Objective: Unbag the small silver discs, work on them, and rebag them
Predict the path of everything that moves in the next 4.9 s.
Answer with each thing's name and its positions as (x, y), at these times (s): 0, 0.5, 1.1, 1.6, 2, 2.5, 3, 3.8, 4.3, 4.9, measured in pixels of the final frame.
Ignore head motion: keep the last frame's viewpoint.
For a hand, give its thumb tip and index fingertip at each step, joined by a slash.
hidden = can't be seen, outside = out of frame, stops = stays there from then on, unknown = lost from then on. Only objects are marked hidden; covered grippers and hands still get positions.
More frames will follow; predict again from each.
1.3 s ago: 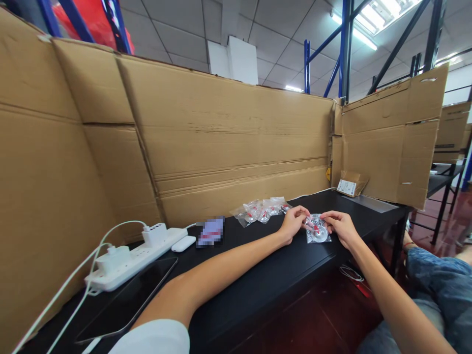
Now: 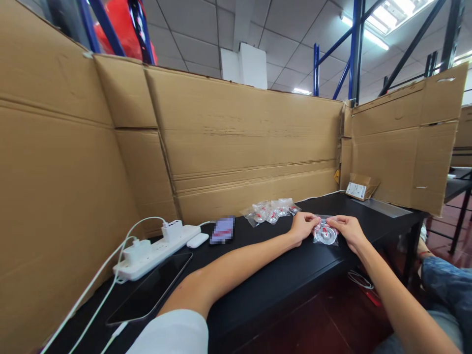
clear bag with silver disc: (325, 231) (327, 228) (321, 217) (329, 207) (340, 210) (326, 199) stops
small clear plastic bag: (295, 208) (295, 208) (295, 208) (295, 208) (295, 208) (295, 208) (295, 208) (298, 210) (319, 230) (318, 217)
left hand: (324, 218)/(322, 224) (322, 216)/(319, 223) (317, 211)/(315, 213) (327, 207)/(326, 205) (338, 213)/(338, 209) (342, 219)/(336, 209) (338, 207)/(331, 202) (317, 223)/(313, 218) (316, 222)/(308, 222) (324, 224)/(322, 210)
right hand: (326, 220)/(327, 222) (330, 215)/(330, 218) (340, 214)/(341, 216) (339, 215)/(338, 217) (338, 215)/(337, 218) (338, 216)/(336, 219) (338, 217)/(335, 219) (338, 218)/(335, 220) (325, 227)/(323, 228) (323, 225)/(320, 215)

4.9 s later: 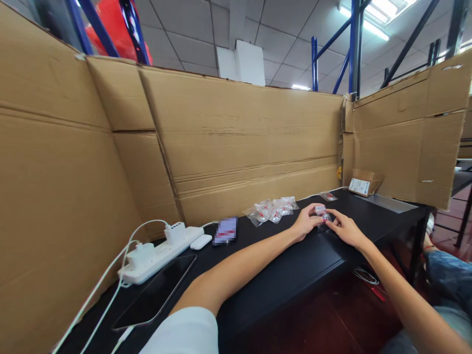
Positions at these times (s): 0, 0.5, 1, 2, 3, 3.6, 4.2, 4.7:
small clear plastic bag: (322, 214) (324, 218) (329, 209) (337, 214) (315, 216) (307, 214) stops
silver disc with red center: hidden hidden hidden (329, 215) (339, 213) (338, 225) (335, 222) (339, 218)
left hand: (328, 221)/(326, 207) (328, 216)/(326, 210) (324, 214)/(318, 208) (329, 218)/(327, 208) (303, 209)/(304, 203) (340, 231)/(346, 217) (341, 230)/(340, 217) (324, 210)/(328, 211)
right hand: (327, 222)/(324, 212) (332, 216)/(333, 221) (343, 209)/(343, 212) (333, 216)/(332, 216) (343, 208)/(345, 213) (335, 214)/(337, 219) (332, 215)/(334, 222) (339, 214)/(338, 215)

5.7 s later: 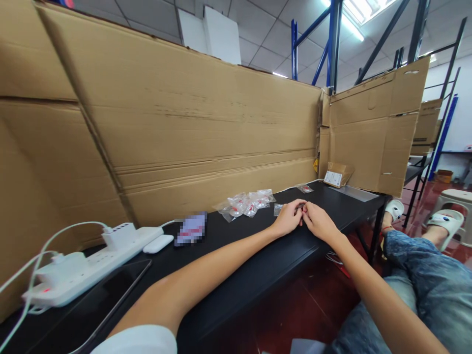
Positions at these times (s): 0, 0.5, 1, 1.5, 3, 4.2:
left hand: (301, 210)/(309, 202) (292, 211)/(298, 208) (295, 212)/(299, 210) (303, 215)/(311, 217) (294, 213)/(294, 211) (294, 208)/(299, 208)

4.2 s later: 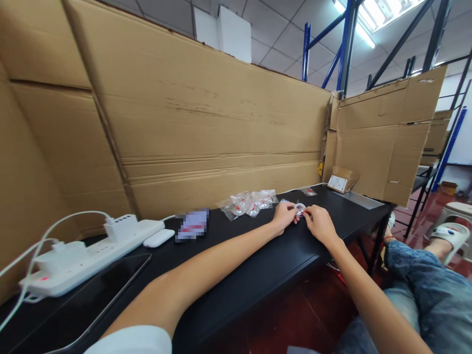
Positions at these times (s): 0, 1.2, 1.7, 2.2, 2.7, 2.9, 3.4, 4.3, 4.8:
left hand: (298, 211)/(303, 211) (303, 209)/(304, 214) (304, 213)/(307, 214) (306, 212)/(303, 212) (301, 212)/(301, 211) (301, 212)/(301, 210) (308, 213)/(306, 212) (299, 212)/(298, 212) (309, 220)/(312, 220)
right hand: (306, 212)/(304, 216) (307, 214)/(306, 217) (307, 214)/(306, 217) (306, 214)/(305, 217) (298, 218)/(302, 204) (299, 218)/(301, 211) (303, 218)/(303, 208) (315, 223)/(315, 226) (318, 218)/(317, 220)

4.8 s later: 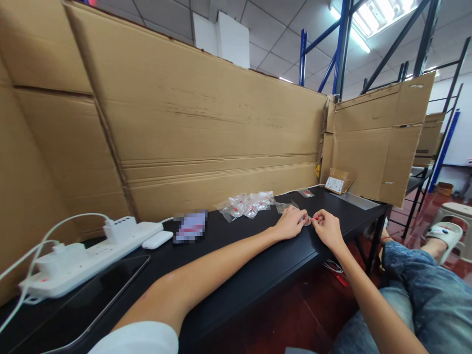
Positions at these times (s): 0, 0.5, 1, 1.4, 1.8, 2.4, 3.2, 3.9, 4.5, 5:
left hand: (306, 220)/(308, 221) (304, 212)/(306, 217) (306, 212)/(309, 221) (307, 214)/(310, 222) (307, 213)/(308, 223) (308, 213)/(309, 222) (311, 218)/(318, 217) (312, 218)/(312, 221) (310, 218)/(308, 220) (307, 212)/(306, 216)
right hand: (314, 219)/(314, 220) (313, 217)/(309, 216) (312, 216)/(308, 216) (311, 216)/(309, 220) (309, 219)/(305, 220) (311, 221)/(307, 224) (312, 220)/(312, 226) (312, 218)/(309, 222) (307, 222)/(306, 214) (309, 220)/(307, 218)

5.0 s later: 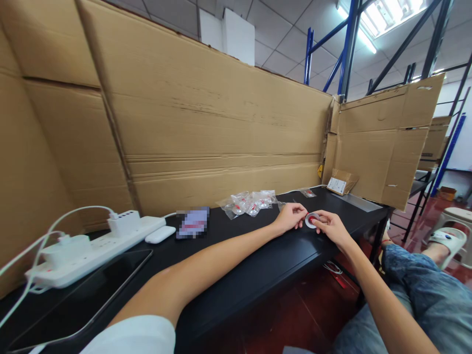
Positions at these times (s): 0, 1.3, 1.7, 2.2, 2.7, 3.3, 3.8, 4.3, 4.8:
silver disc with red center: (311, 220) (300, 208) (301, 208) (303, 212) (303, 211) (305, 214) hidden hidden hidden
left hand: (309, 212)/(308, 216) (299, 206)/(300, 207) (301, 206)/(300, 205) (302, 209)/(304, 206) (307, 210)/(302, 207) stops
right hand: (312, 220)/(309, 218) (301, 214)/(298, 209) (302, 212)/(300, 208) (304, 211)/(305, 212) (303, 213)/(304, 215) (303, 217)/(307, 215) (304, 214)/(306, 214) stops

